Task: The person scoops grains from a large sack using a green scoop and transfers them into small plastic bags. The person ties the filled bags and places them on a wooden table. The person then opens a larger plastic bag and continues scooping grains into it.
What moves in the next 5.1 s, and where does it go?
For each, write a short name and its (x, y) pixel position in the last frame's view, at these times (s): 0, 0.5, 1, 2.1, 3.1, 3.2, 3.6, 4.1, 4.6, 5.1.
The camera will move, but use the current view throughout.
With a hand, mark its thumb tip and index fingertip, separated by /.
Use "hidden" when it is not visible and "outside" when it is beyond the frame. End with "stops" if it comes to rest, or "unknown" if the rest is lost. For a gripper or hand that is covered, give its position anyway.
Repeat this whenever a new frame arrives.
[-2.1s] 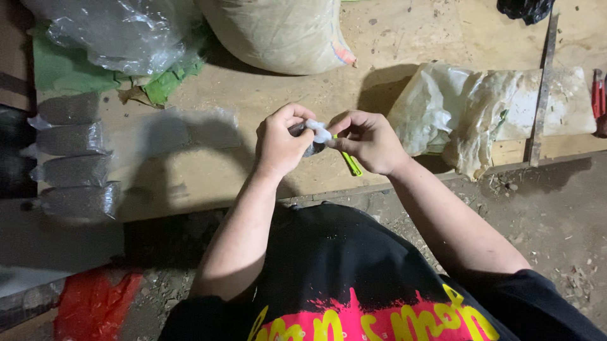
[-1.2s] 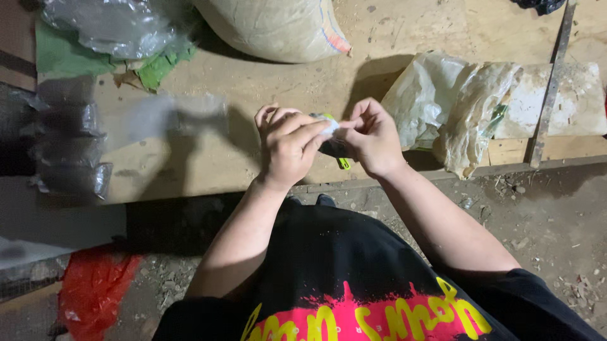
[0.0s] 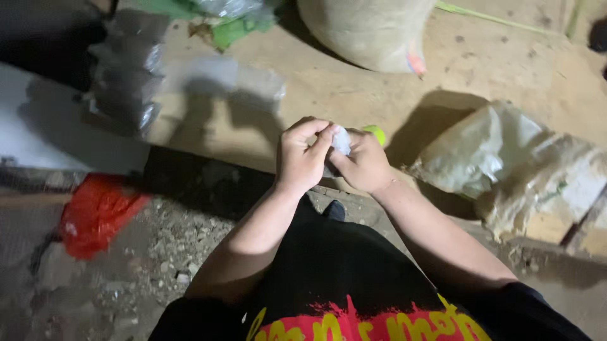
small knotted bag of grain: (335, 153) (244, 160) (167, 147) (114, 114) (155, 102) (166, 107) (166, 124) (158, 126) (109, 104) (120, 95)
left hand: (332, 128)/(333, 127) (252, 123)/(260, 122) (176, 113)/(187, 113) (161, 133)/(156, 131) (176, 115)/(179, 121) (174, 127)/(172, 135) (173, 136)/(152, 144) (174, 143)/(167, 150) (154, 133)/(129, 129) (214, 97)/(193, 72)
right hand: (328, 153)/(327, 150) (272, 150)/(261, 142) (204, 147)/(199, 134) (170, 118)/(159, 97) (199, 105)/(195, 92) (207, 111)/(203, 99) (206, 132)/(199, 119) (187, 130)/(180, 114) (233, 114)/(239, 90) (296, 104)/(314, 89)

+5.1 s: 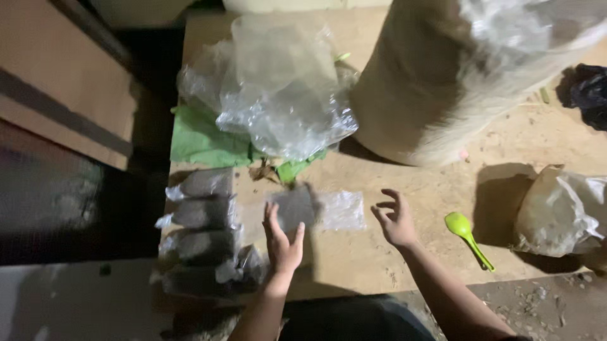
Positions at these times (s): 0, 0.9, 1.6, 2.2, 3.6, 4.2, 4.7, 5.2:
large clear plastic bag: (287, 93) (287, 93) (290, 89) (298, 140) (368, 114) (398, 193) (424, 203) (423, 224)
left hand: (301, 224)/(275, 205) (303, 223)/(301, 231) (292, 177)/(292, 178) (306, 207)/(309, 188) (324, 147)/(333, 134) (320, 181)/(306, 151) (403, 127)/(403, 127) (453, 202)/(458, 121)
right hand: (374, 207)/(384, 190) (377, 157)/(378, 153) (344, 146)/(342, 135) (372, 142)/(353, 152) (533, 153)/(483, 148) (521, 152)/(511, 146) (484, 194)/(562, 121) (517, 186)/(504, 167)

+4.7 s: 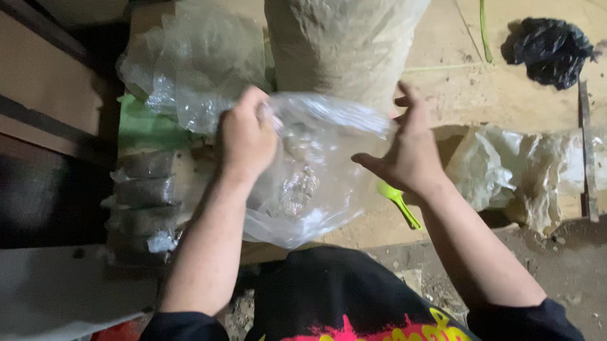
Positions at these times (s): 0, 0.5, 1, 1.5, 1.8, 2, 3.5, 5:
large clear plastic bag: (313, 170) (305, 191) (295, 184) (278, 186) (307, 171) (306, 166) (340, 193) (292, 130)
left hand: (266, 103)/(269, 103) (299, 165)/(288, 92) (237, 136)/(248, 139) (251, 174)/(212, 83) (248, 120)/(251, 116) (263, 134)/(259, 123) (298, 144)/(300, 117) (196, 124)/(188, 98)
right hand: (358, 156)/(401, 81) (386, 146)/(369, 129) (391, 151)/(382, 148) (381, 143)/(377, 141) (400, 130)/(408, 104) (406, 133)/(409, 111) (447, 151)/(456, 156) (370, 137)/(406, 91)

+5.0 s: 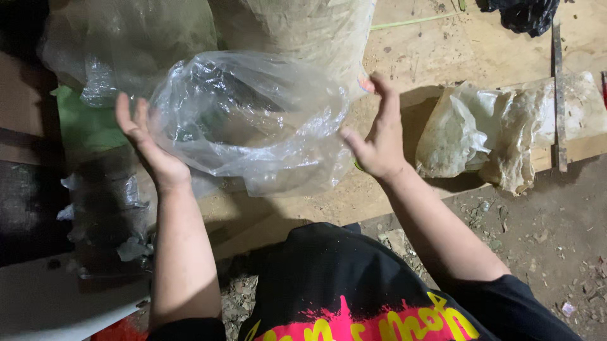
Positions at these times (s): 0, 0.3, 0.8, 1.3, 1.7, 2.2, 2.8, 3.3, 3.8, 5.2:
large clear plastic bag: (254, 123) (268, 124) (287, 133) (264, 143) (271, 144) (288, 156) (280, 159) (295, 161) (299, 161) (278, 144)
left hand: (134, 131)/(123, 99) (188, 119)/(139, 84) (196, 89)/(158, 54) (157, 121)/(148, 82) (188, 143)/(178, 106) (209, 109)/(183, 80) (155, 148)/(154, 110) (244, 121)/(214, 89) (241, 121)/(218, 86) (373, 202)/(370, 156)
right hand: (336, 132)/(373, 76) (336, 120)/(342, 108) (356, 76)/(358, 64) (381, 94)/(396, 60) (352, 129)/(347, 121) (362, 89)/(366, 92) (353, 126)/(393, 81) (338, 118)/(356, 93) (359, 93)/(368, 87) (416, 150)/(443, 122)

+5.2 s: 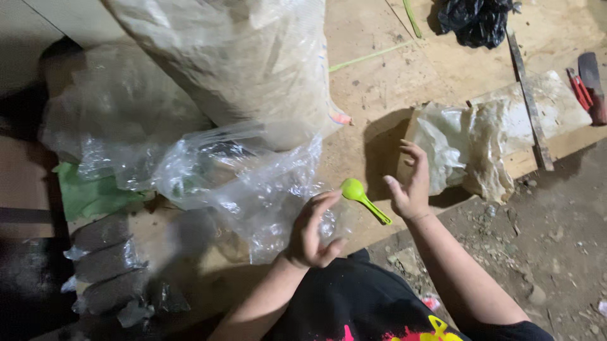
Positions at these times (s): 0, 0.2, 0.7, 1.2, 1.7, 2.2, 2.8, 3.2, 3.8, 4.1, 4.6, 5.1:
large clear plastic bag: (251, 189) (251, 189) (251, 189) (251, 189) (251, 189) (251, 189) (251, 189) (270, 200) (216, 211) (235, 177) (259, 135) (259, 130)
green plastic scoop: (362, 198) (362, 198) (358, 183) (358, 174) (380, 150) (387, 111) outside outside outside outside outside outside
left hand: (345, 236)/(335, 191) (367, 215)/(350, 170) (376, 193)/(360, 183) (377, 199)/(367, 189) (305, 204)/(304, 194) (359, 275)/(370, 223) (191, 188)/(168, 193) (206, 177)/(207, 177) (138, 191)/(140, 154) (146, 108)/(119, 80) (172, 19)/outside (208, 28)/outside
right hand: (384, 174)/(404, 144) (385, 177)/(405, 146) (374, 193)/(378, 175) (369, 198)/(373, 180) (389, 178)/(392, 166) (400, 149)/(392, 139) outside outside outside outside outside outside

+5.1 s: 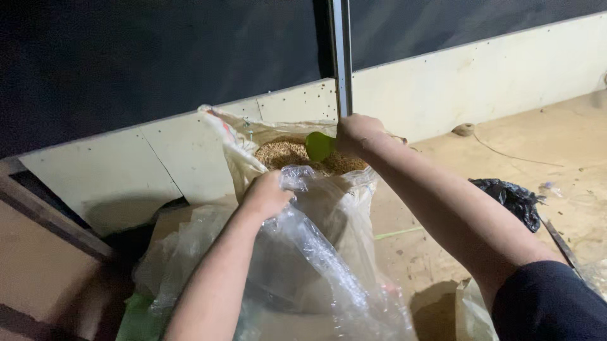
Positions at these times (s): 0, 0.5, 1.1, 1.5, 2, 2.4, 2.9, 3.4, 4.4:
large clear plastic bag: (318, 270) (301, 271) (300, 268) (300, 281) (315, 279) (316, 279) (316, 273) (315, 272) (308, 271)
green plastic scoop: (323, 146) (328, 142) (332, 148) (335, 153) (334, 155) (340, 162) (317, 170) (317, 168) (319, 124)
left hand: (291, 195)/(284, 175) (277, 223)/(277, 199) (269, 230)/(268, 186) (290, 237)/(288, 228) (280, 223)/(283, 207) (277, 216)/(275, 204) (281, 202)/(272, 187) (268, 193)/(268, 190) (255, 183)/(261, 187)
right hand: (344, 142)/(348, 141) (347, 141)/(353, 138) (353, 139)/(357, 138) (354, 139)/(359, 140) (356, 141)/(360, 143) (354, 146)/(357, 149) (334, 166)/(338, 169) (323, 163)/(335, 163) (347, 122)/(350, 132)

